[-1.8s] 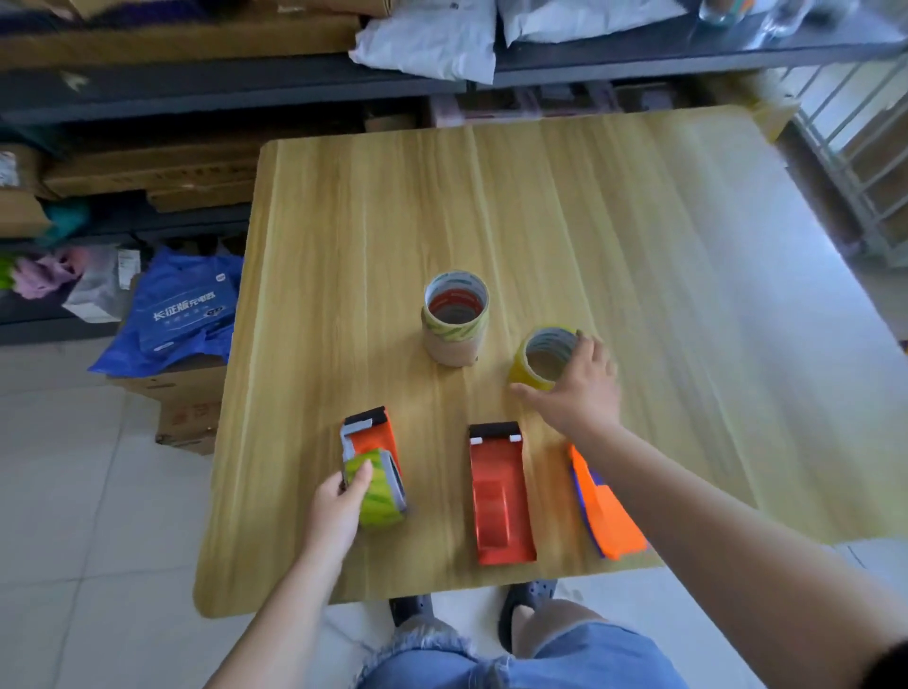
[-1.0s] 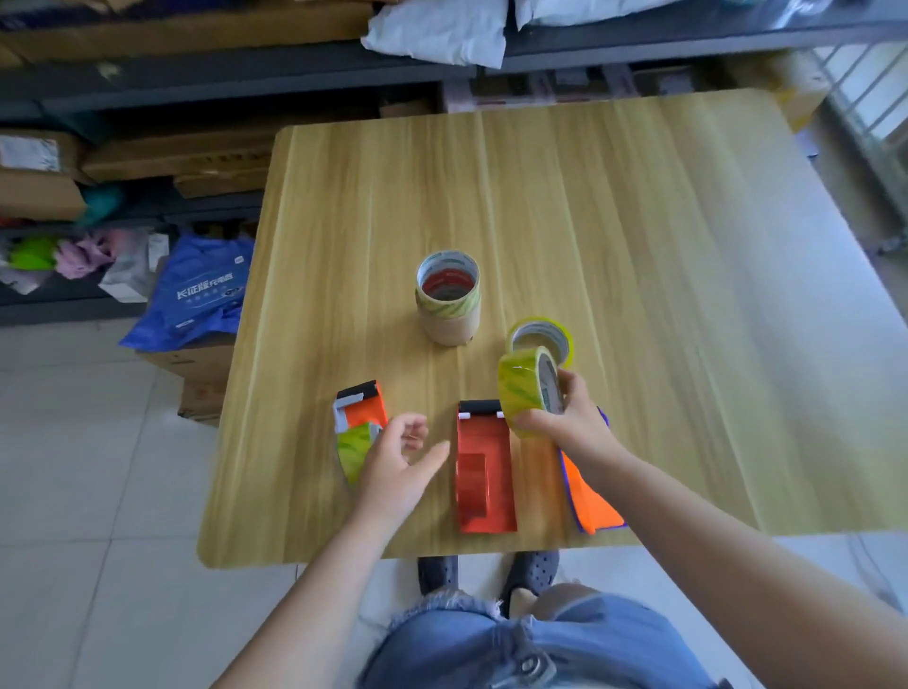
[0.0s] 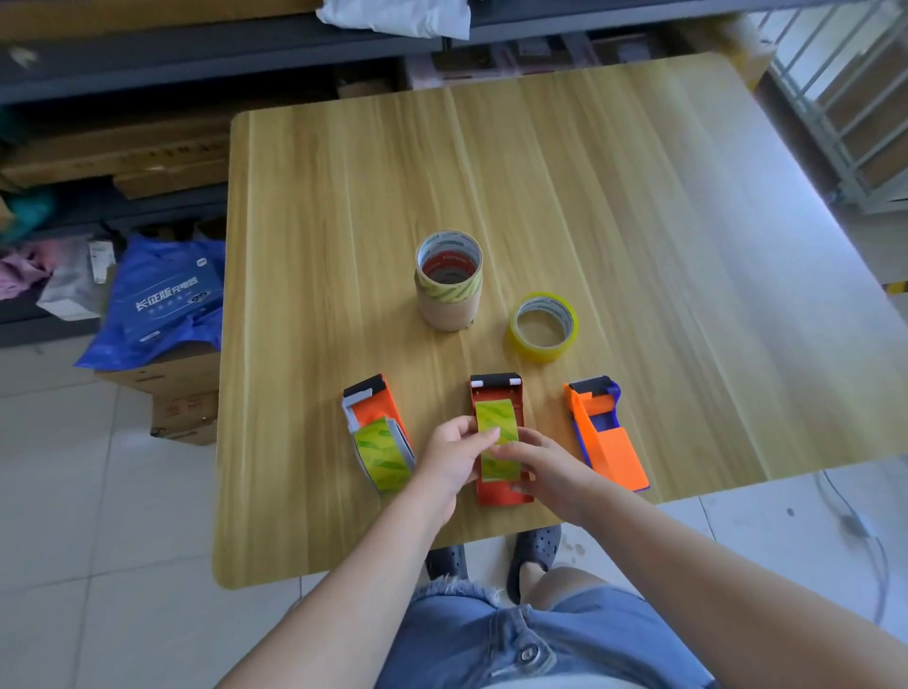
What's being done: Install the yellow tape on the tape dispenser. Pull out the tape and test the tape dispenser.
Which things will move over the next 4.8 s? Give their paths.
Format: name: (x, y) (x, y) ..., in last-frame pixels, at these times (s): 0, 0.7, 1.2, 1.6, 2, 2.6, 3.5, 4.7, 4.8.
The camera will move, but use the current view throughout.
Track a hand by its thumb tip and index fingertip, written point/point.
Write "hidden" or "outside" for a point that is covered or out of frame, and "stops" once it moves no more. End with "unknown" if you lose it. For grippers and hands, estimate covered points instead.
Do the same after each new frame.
yellow tape roll: (543, 327) (547, 319) (561, 320) (663, 373) (669, 415) (639, 428) (630, 439) stops
orange and blue tape dispenser: (606, 435) (606, 435) (606, 435) (616, 438) (621, 435) (614, 431) (595, 415) stops
left hand: (499, 429)/(506, 425) (491, 438)/(475, 432) (547, 420)/(550, 404) (620, 457)/(607, 450) (626, 458)/(628, 444) (608, 427)/(613, 412) (477, 405)/(467, 391) (387, 481)/(385, 455) (392, 494)/(390, 462)
right hand: (486, 454)/(485, 437) (519, 345)/(578, 291) (542, 349)/(579, 301) (654, 395)/(642, 370) (670, 437)/(651, 400) (654, 460)/(613, 420) (549, 400)/(538, 360) (355, 424)/(377, 428) (359, 428)/(371, 431)

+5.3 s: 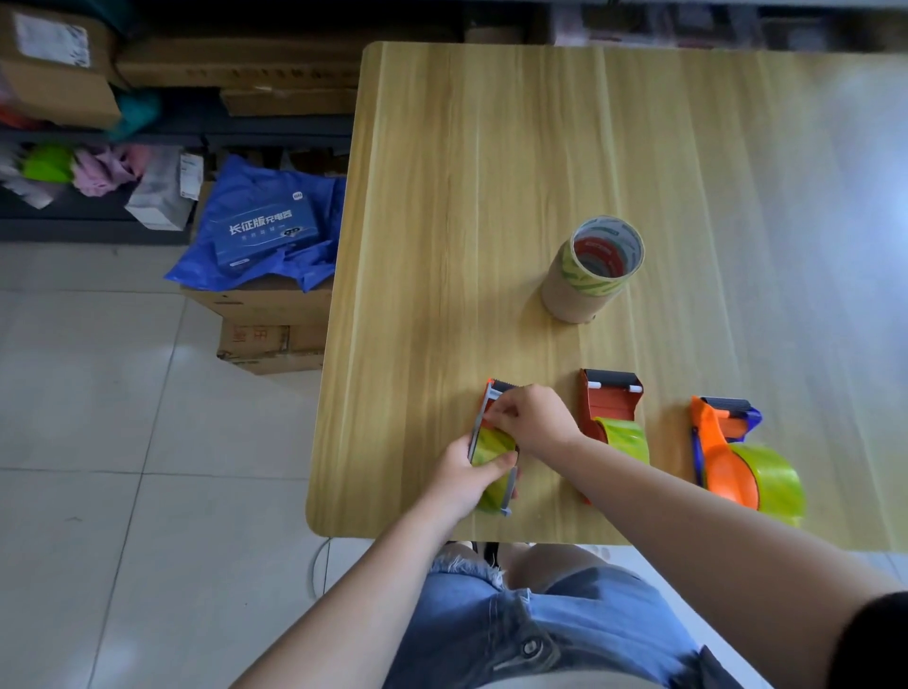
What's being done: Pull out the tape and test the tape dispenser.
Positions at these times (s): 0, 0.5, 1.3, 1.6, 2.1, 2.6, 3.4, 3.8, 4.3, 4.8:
orange and gray tape dispenser: (492, 416) (508, 406) (520, 403) (537, 411) (551, 407) (561, 402) (493, 435) (443, 346) (474, 224) (447, 212)
yellow tape roll: (494, 465) (497, 449) (513, 446) (515, 443) (518, 439) (523, 440) (407, 465) (350, 417) (409, 315) (393, 300)
left hand: (516, 455)/(512, 454) (522, 436)/(516, 425) (547, 453)/(526, 436) (544, 449)/(521, 433) (546, 469)/(524, 435) (565, 475)/(543, 436) (421, 536)/(425, 423) (298, 472)/(338, 395) (357, 321)/(390, 278) (329, 293)/(367, 271)
right hand: (490, 411)/(487, 421) (522, 387)/(519, 401) (518, 401)/(529, 421) (547, 415)/(555, 427) (580, 386)/(584, 407) (594, 327)/(593, 347) (661, 269)/(665, 285) (616, 320)/(622, 323) (501, 402)/(511, 408) (518, 378)/(512, 378)

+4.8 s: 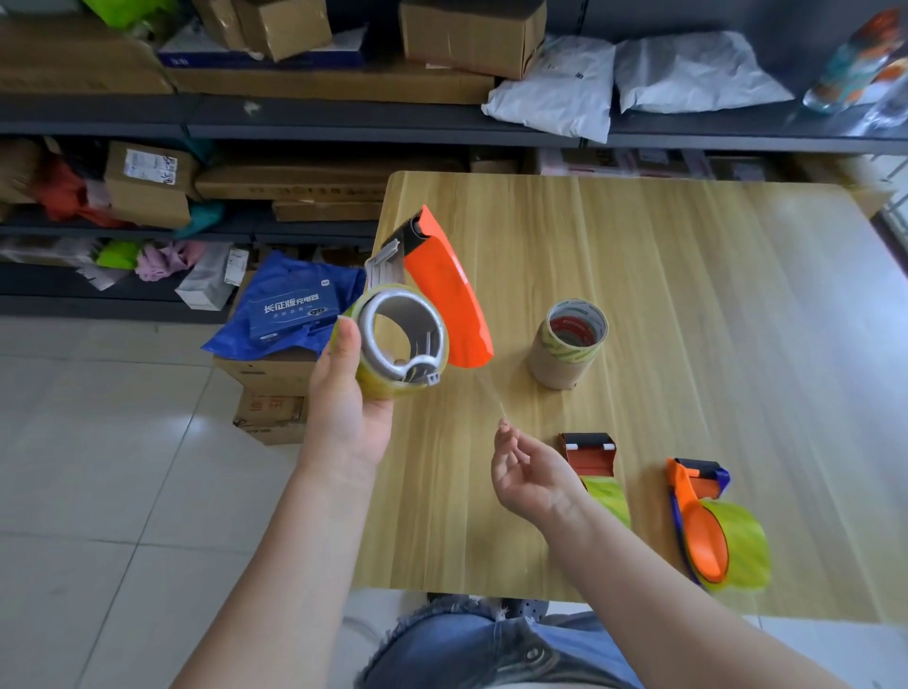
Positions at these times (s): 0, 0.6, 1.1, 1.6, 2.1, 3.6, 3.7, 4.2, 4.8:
orange and gray tape dispenser: (437, 284) (422, 268) (428, 294) (411, 330) (401, 352) (435, 468) stops
yellow tape roll: (396, 340) (384, 315) (395, 321) (367, 357) (358, 375) (426, 498) (429, 499) (435, 512) (429, 520)
left hand: (355, 323)/(380, 320) (339, 280)/(371, 278) (353, 281)/(382, 286) (321, 318)/(357, 323) (315, 331)/(352, 338) (432, 480)/(441, 468) (436, 482)/(445, 470) (443, 508)/(448, 489) (436, 520)/(426, 505)
right hand: (499, 424)/(494, 423) (480, 442)/(473, 415) (522, 410)/(523, 407) (532, 409)/(530, 404) (489, 459)/(497, 448) (442, 631)/(440, 637) (441, 633)/(441, 637) (438, 640)/(439, 644) (478, 647)/(471, 659)

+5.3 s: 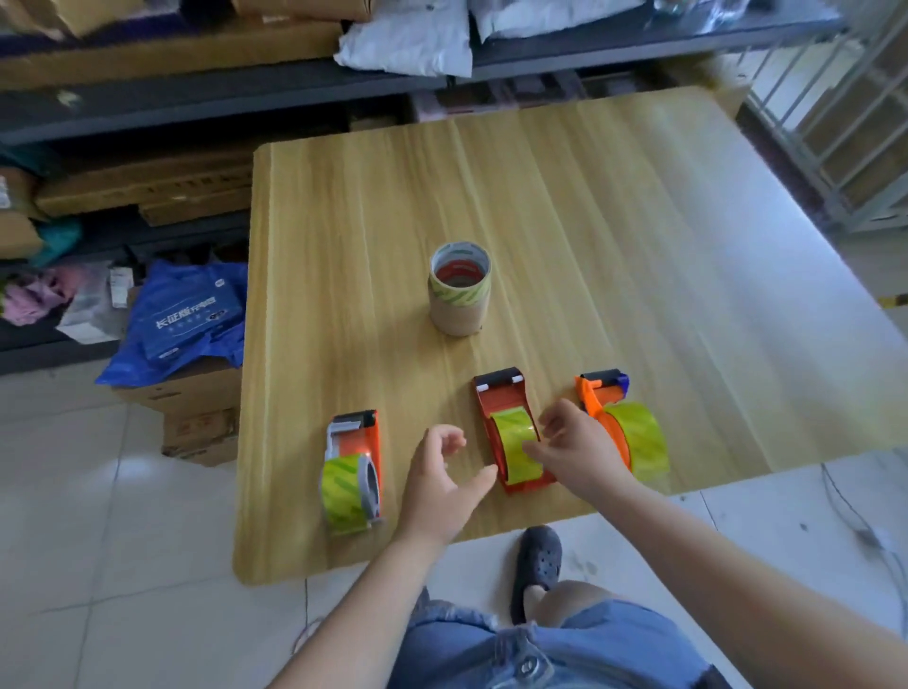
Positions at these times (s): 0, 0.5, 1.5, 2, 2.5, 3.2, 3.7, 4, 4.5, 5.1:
red tape dispenser: (509, 425) (515, 421) (476, 447) (470, 471) (476, 466) (479, 455) (481, 457) (470, 438) (484, 448) (485, 467)
yellow tape roll: (516, 445) (516, 441) (482, 468) (474, 465) (479, 461) (485, 458) (479, 452) (468, 435) (485, 439) (480, 448)
left hand: (495, 463)/(467, 436) (532, 421)/(525, 420) (512, 471)/(503, 450) (511, 498)/(497, 444) (508, 461)/(507, 444) (509, 450)/(507, 459) (516, 475)/(504, 448) (511, 430)/(494, 433) (521, 469)/(512, 430) (515, 489)/(510, 451)
right hand: (523, 443)/(535, 427) (542, 452)/(526, 440) (464, 426)/(473, 426) (471, 465)/(454, 426) (477, 434)/(471, 417) (482, 418)/(479, 416) (484, 414)/(482, 414) (483, 427)/(489, 414) (492, 392)/(499, 396) (485, 398)/(479, 403)

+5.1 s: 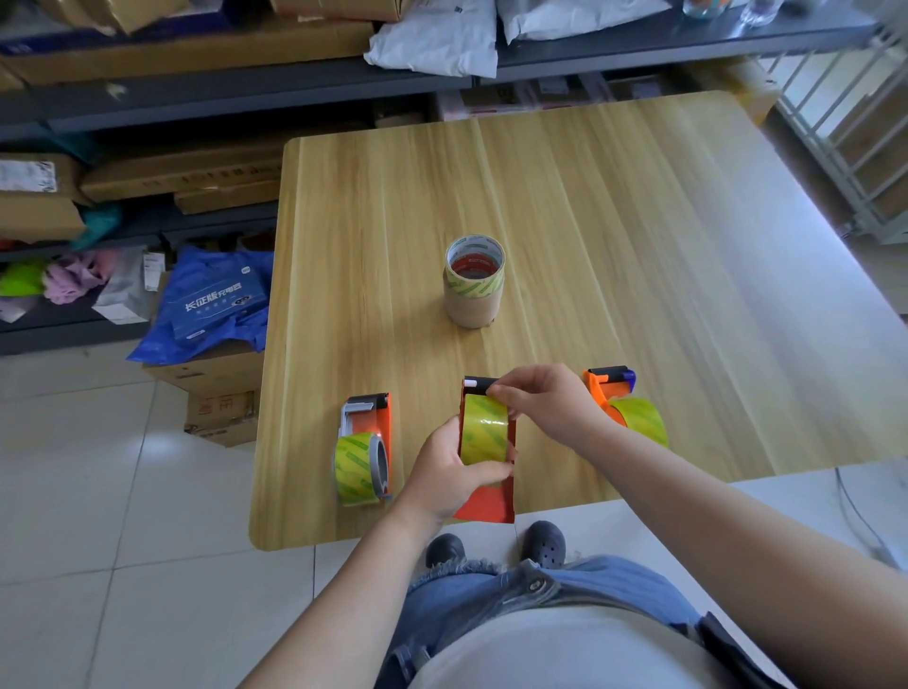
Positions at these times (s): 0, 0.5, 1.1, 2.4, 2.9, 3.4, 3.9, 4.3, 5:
red tape dispenser: (488, 446) (485, 453) (487, 441) (462, 306) (474, 310) (484, 331) (474, 344) (480, 386) (442, 354)
yellow tape roll: (485, 429) (483, 429) (490, 423) (495, 362) (500, 348) (514, 375) (497, 365) stops
left hand: (516, 468)/(513, 433) (522, 456)/(511, 430) (526, 446)/(515, 420) (544, 403)/(521, 332) (559, 385)/(533, 338) (559, 419)/(546, 356) (543, 389)/(531, 359) (545, 400)/(530, 362) (544, 391)/(518, 351)
right hand: (492, 383)/(486, 388) (488, 396)/(488, 406) (498, 396)/(492, 387) (519, 346)/(515, 348) (531, 378)/(506, 339) (526, 323)/(530, 344) (525, 374)/(497, 349) (530, 389)/(496, 349) (529, 365)/(511, 355)

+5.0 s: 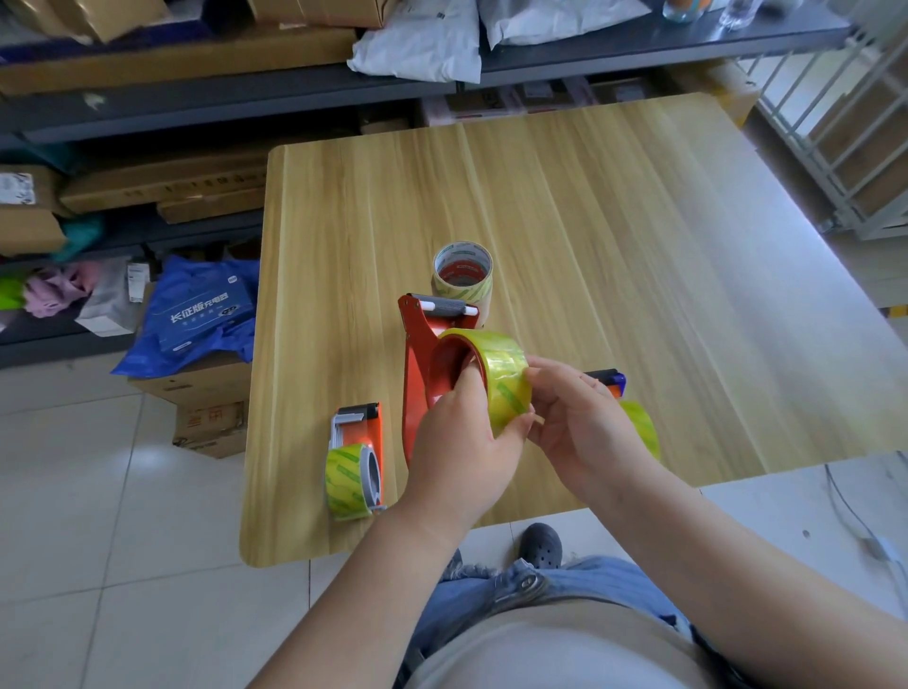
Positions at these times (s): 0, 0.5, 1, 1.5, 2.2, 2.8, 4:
red tape dispenser: (430, 367) (440, 361) (470, 405) (472, 447) (472, 400) (496, 399) (460, 387)
yellow tape roll: (490, 378) (491, 376) (504, 402) (483, 394) (503, 393) (527, 406) (480, 353)
left hand: (533, 401)/(507, 361) (538, 396)/(512, 367) (511, 400)/(521, 377) (470, 359)/(485, 364) (540, 416)/(541, 382) (572, 442)/(564, 407) (550, 388)/(537, 354)
right hand: (518, 376)/(499, 367) (517, 380)/(505, 370) (515, 358)/(506, 366) (478, 416)/(476, 386) (502, 342)/(495, 391) (517, 368)/(512, 353) (526, 318)/(475, 277)

